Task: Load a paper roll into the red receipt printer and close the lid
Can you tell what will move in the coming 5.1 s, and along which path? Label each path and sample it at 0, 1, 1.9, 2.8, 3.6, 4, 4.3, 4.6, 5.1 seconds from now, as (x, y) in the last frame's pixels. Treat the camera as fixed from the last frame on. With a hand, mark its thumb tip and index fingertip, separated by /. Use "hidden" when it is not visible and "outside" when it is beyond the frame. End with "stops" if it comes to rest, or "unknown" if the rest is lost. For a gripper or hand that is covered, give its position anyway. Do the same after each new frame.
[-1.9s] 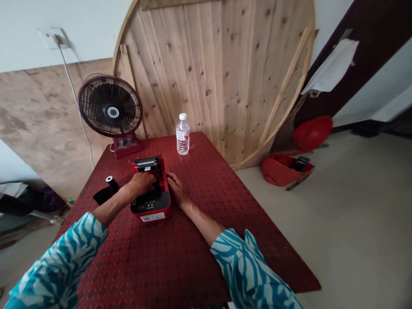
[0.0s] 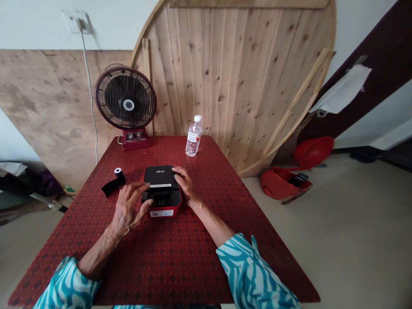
black paper roll with white core: hidden hidden (161, 185) (163, 183) (134, 174) stops
black paper roll with white core: (120, 176) (120, 176) (120, 176) (120, 176) (120, 176) (120, 176) (120, 177) (117, 176) (160, 182)
left hand: (150, 201)/(152, 188) (145, 193)/(145, 180) (145, 194)/(148, 180) (162, 188)/(168, 186) (133, 172)/(135, 167) (118, 171)/(118, 168) (121, 178)/(122, 174) (118, 178)/(119, 173) (164, 186)/(168, 179)

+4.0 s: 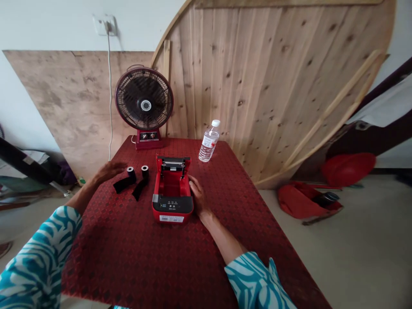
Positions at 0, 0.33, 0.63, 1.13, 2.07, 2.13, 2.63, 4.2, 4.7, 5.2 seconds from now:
black paper roll with white core: (131, 175) (132, 175) (130, 175) (172, 186) (175, 190) (176, 190) (176, 191) hidden hidden hidden
left hand: (130, 169)/(130, 166) (132, 177)/(133, 172) (130, 177)/(131, 172) (175, 190)/(180, 183) (171, 194)/(173, 191) (171, 196)/(173, 194) (174, 193)/(173, 196) (149, 194)/(159, 188) (147, 196)/(159, 191) (156, 193)/(155, 184)

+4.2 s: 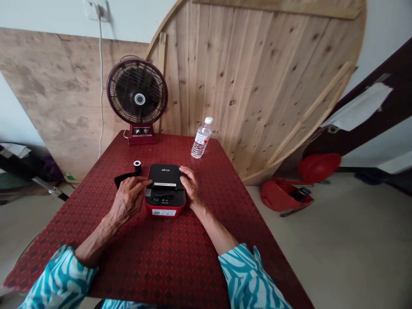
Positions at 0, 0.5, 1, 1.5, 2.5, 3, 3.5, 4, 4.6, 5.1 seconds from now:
black paper roll with white core: hidden hidden hidden hidden hidden (171, 182) (122, 155) (121, 170) stops

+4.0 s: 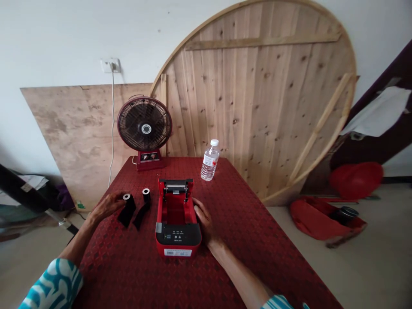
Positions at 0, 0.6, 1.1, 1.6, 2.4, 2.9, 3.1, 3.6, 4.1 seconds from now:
black paper roll with white core: (147, 197) (146, 198) (150, 202) (175, 212) (178, 215) (177, 214) (175, 215) hidden hidden
left hand: (128, 201)/(131, 195) (143, 197)/(147, 192) (150, 202)/(151, 192) (175, 212)/(180, 206) (174, 226)/(177, 224) (172, 238)/(177, 234) (173, 242)/(178, 240) (170, 245)/(175, 237) (154, 226)/(163, 219)
right hand: (195, 205)/(190, 199) (195, 206)/(190, 199) (195, 206)/(190, 198) (194, 205)/(189, 198) (194, 206)/(189, 198) (200, 201)/(193, 197) (197, 188)/(192, 182) (193, 206)/(189, 210) (193, 207)/(189, 199)

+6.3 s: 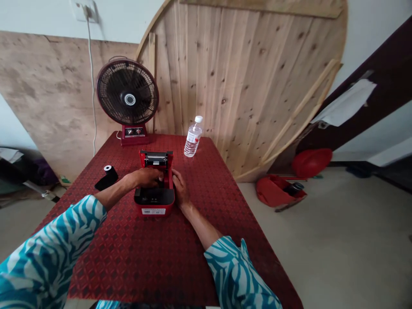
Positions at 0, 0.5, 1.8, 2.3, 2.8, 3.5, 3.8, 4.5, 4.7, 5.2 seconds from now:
black paper roll with white core: (156, 181) (134, 164) (128, 169) stops
black paper roll with white core: (110, 173) (110, 173) (110, 175) (149, 177) (156, 180) (157, 184) (158, 184) hidden hidden hidden
left hand: (157, 186)/(162, 185) (130, 166)/(137, 156) (112, 175)/(113, 172) (148, 184)/(154, 173) (156, 183)/(160, 180) (154, 187)/(156, 189) (157, 192)/(158, 194) (154, 210)/(159, 203) (150, 207)/(157, 200) (137, 194)/(145, 188)
right hand: (174, 177)/(170, 170) (174, 177)/(171, 171) (175, 177)/(171, 171) (174, 177)/(170, 170) (174, 176)/(170, 170) (174, 176)/(170, 170) (174, 176)/(170, 170) (177, 168)/(171, 174) (173, 177)/(171, 173) (173, 178)/(171, 170)

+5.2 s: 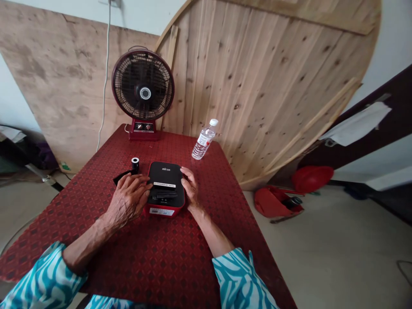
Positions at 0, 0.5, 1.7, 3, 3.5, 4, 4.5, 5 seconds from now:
black paper roll with white core: (135, 165) (135, 165) (135, 165) (135, 165) (135, 165) (136, 165) (136, 156) (166, 180)
black paper roll with white core: hidden hidden (165, 183) (163, 170) (122, 165) (121, 169) stops
left hand: (147, 192)/(155, 187) (156, 197)/(158, 184) (149, 187)/(150, 176) (154, 171)/(161, 157) (121, 166)/(119, 162) (130, 163)/(135, 157) (136, 157)/(134, 150) (166, 180)/(171, 175)

